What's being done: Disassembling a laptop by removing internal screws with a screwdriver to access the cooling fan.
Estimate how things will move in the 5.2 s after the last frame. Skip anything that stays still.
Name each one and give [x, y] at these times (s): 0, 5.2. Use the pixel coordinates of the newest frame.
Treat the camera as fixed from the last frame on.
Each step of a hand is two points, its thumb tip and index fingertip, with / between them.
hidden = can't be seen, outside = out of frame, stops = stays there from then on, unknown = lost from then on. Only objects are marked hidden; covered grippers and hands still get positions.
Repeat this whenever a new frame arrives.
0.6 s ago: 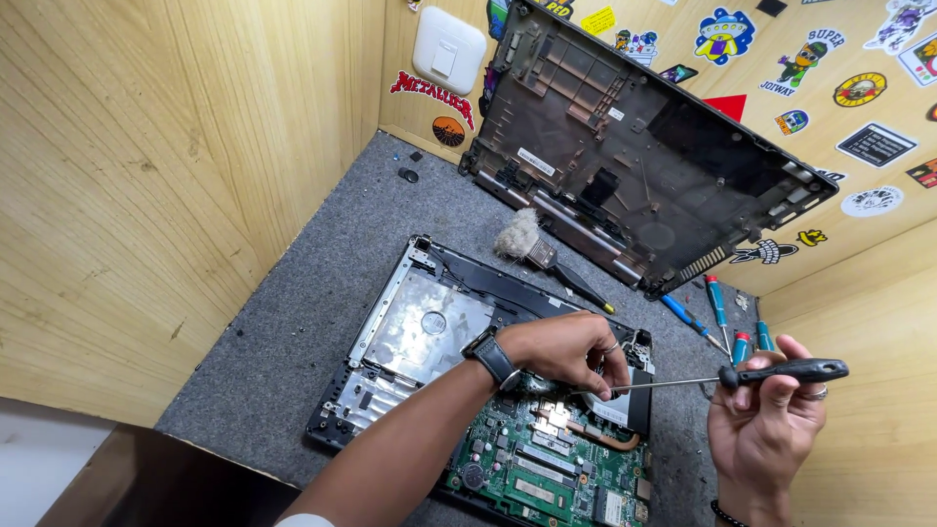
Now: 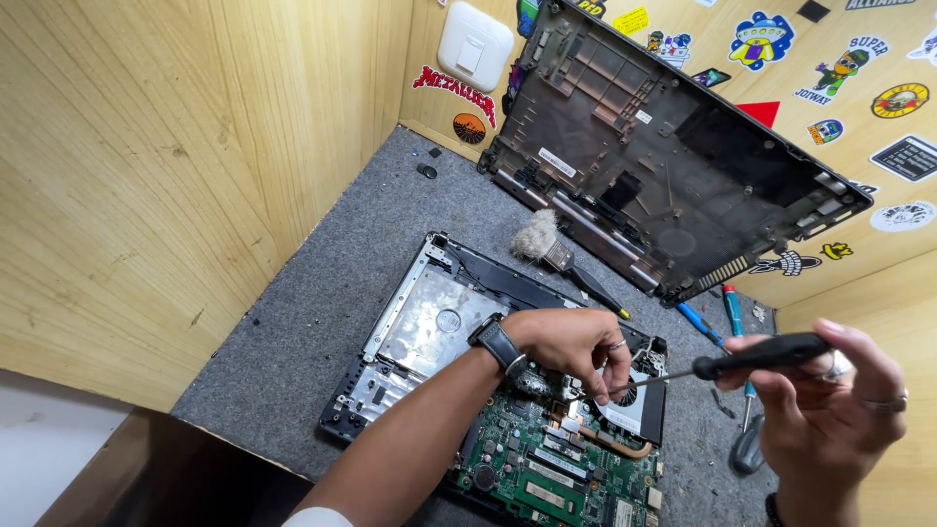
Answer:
left hand: [605, 409]/[611, 397] [333, 353]/[336, 353]

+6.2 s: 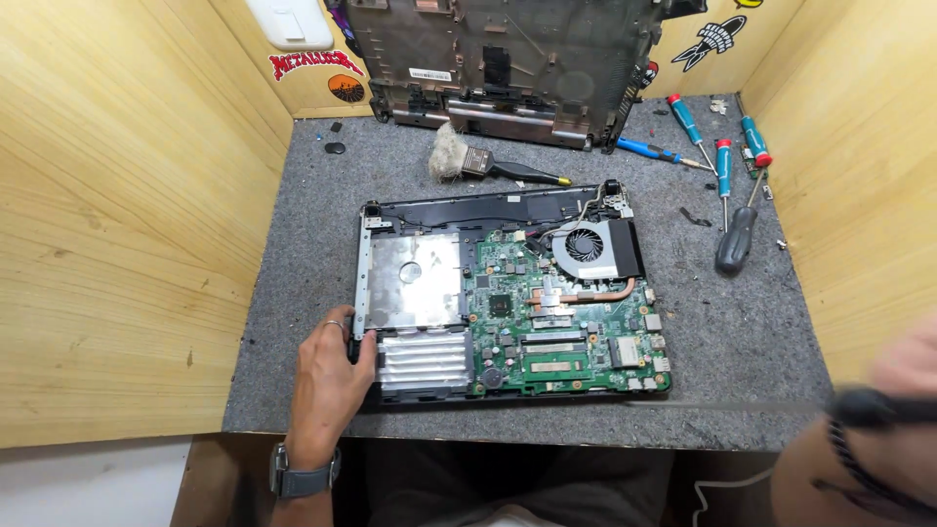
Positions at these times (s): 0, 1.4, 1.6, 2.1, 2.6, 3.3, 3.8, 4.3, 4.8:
long black-handled screwdriver: [842, 405] [266, 219] [271, 215] [265, 217] [276, 221] [253, 196] [267, 213] [285, 210] [265, 204]
open laptop with exposed motherboard: [505, 297] [475, 309] stops
left hand: [370, 332]/[354, 312] [330, 234]/[345, 236] [334, 234]/[346, 236] [340, 236]/[345, 235] [342, 239]/[337, 238] [337, 244]/[332, 243] [337, 243]/[334, 233] [343, 249]/[343, 236] [352, 256]/[349, 252]
right hand: [929, 350]/[890, 329] [235, 184]/[224, 154] [240, 179]/[226, 149] [238, 180]/[219, 174] [244, 193]/[220, 178] [220, 217]/[243, 154] [230, 198]/[247, 150] [253, 188]/[280, 161] [255, 186]/[277, 169]

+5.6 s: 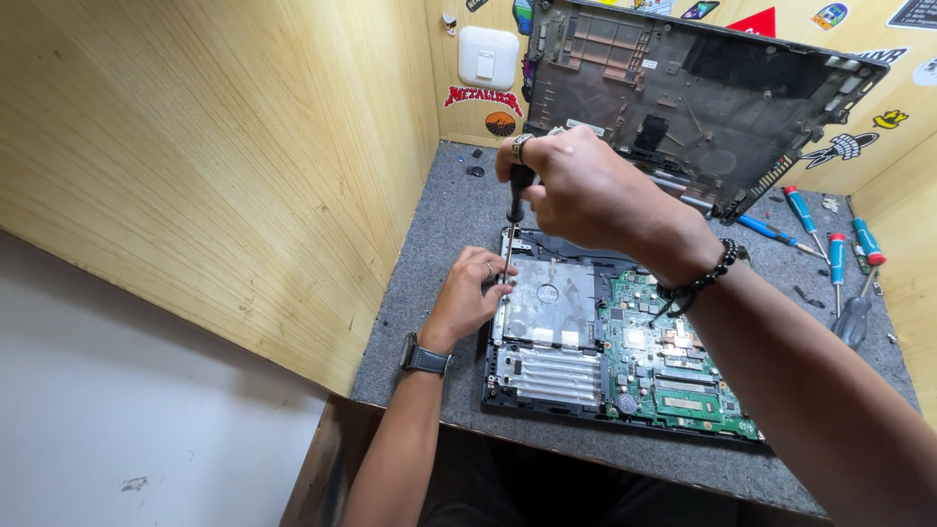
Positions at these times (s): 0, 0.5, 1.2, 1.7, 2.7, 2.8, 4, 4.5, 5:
long black-handled screwdriver: [515, 209] [517, 229] [568, 206] [863, 354] [864, 388] [862, 385] [805, 484] [810, 504] [749, 405]
open laptop with exposed motherboard: [615, 334] [615, 334] [615, 334] [633, 335] [637, 339] [636, 337] [631, 344] stops
left hand: [512, 286]/[512, 276] [506, 287]/[507, 288] [503, 291]/[505, 290] [506, 292]/[505, 292] [499, 291]/[504, 292] [503, 288]/[502, 292] [463, 333]/[467, 319] [464, 333]/[464, 322] [493, 305]/[501, 299]
right hand: [516, 195]/[515, 175] [523, 195]/[520, 178] [578, 182]/[593, 178] [932, 390]/[933, 382] [906, 435]/[922, 436] [906, 434]/[919, 435] [911, 511]/[906, 514] outside [839, 422]/[841, 420]

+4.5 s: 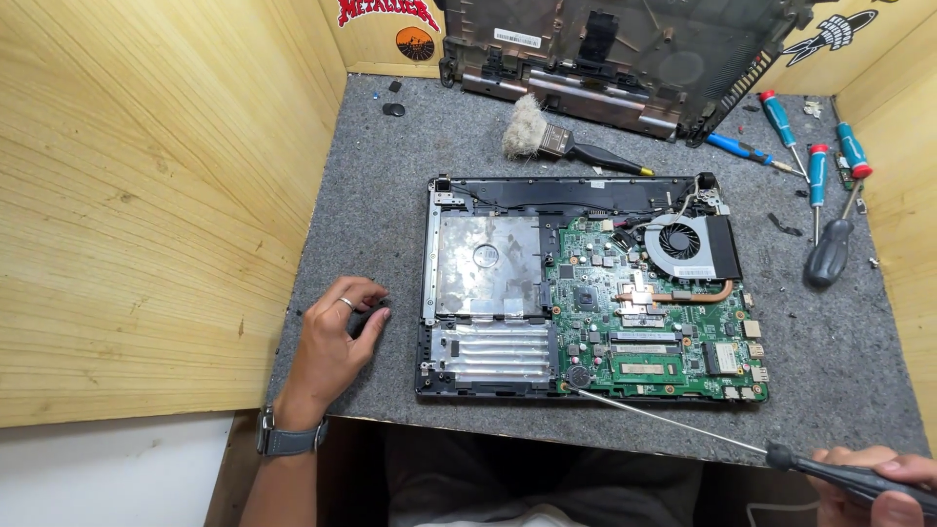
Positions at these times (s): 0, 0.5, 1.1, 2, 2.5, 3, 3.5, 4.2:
long black-handled screwdriver: [780, 457] [715, 365] [594, 282] [588, 283] [583, 287] [606, 283] [578, 280] [545, 251]
left hand: [387, 311]/[386, 298] [414, 276]/[423, 268] [426, 263]/[434, 254] [430, 276]/[433, 266] stops
right hand: [897, 490]/[885, 478] [818, 384]/[819, 374] [664, 278]/[667, 286] [654, 278]/[657, 287] [650, 281]/[653, 292] [679, 287]/[679, 297] [645, 273]/[667, 275] [598, 225]/[622, 239]

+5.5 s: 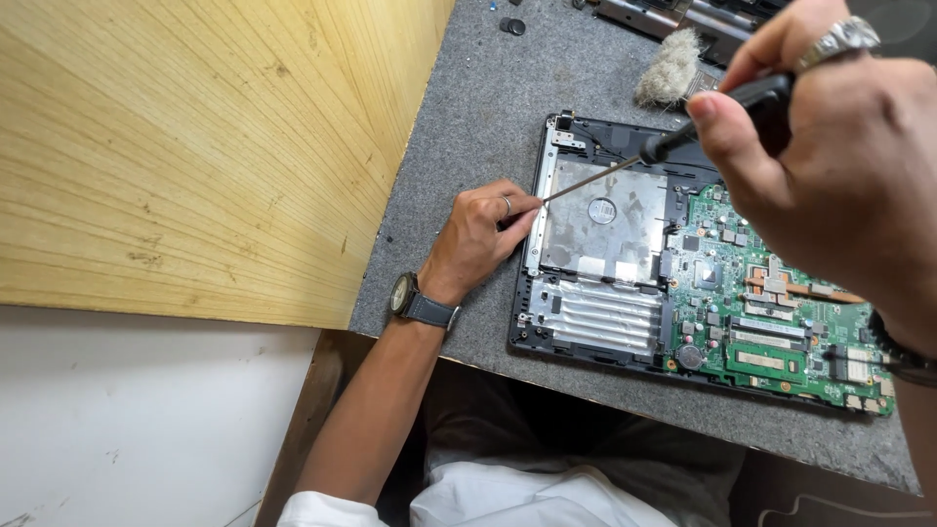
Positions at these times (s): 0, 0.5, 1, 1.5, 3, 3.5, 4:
long black-handled screwdriver: [654, 149] [617, 116] [580, 81] [586, 100] hidden hidden [725, 428]
left hand: [540, 213]/[542, 205] [551, 193]/[541, 149] [578, 141]/[588, 130] [585, 152]/[595, 137] outside outside [647, 396]/[693, 381]

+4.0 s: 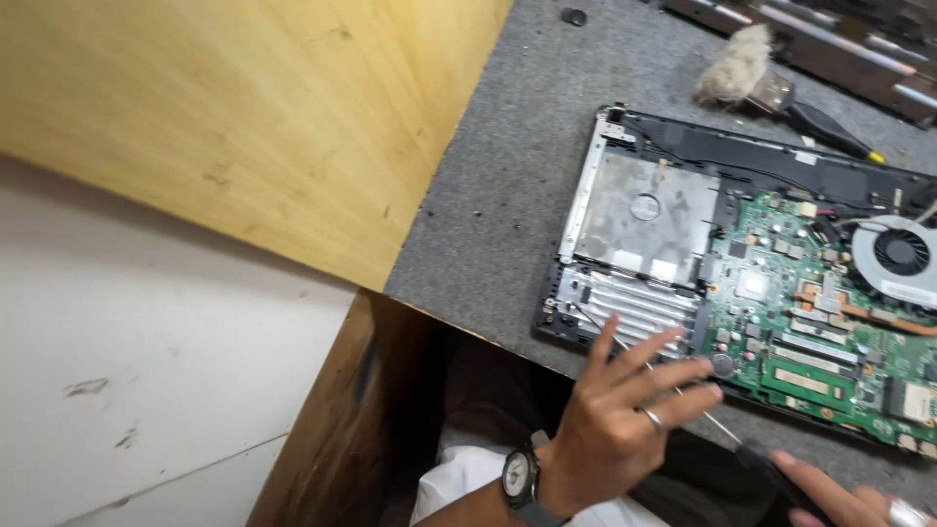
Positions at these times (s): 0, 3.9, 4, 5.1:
long black-handled screwdriver: [750, 454] outside outside outside
open laptop with exposed motherboard: [747, 278] [752, 275] [752, 273] [765, 273]
left hand: [662, 399]/[713, 387] [580, 329]/[580, 294] [578, 327]/[580, 294] [605, 327]/[581, 291]
right hand: [778, 494]/[753, 434] outside outside outside

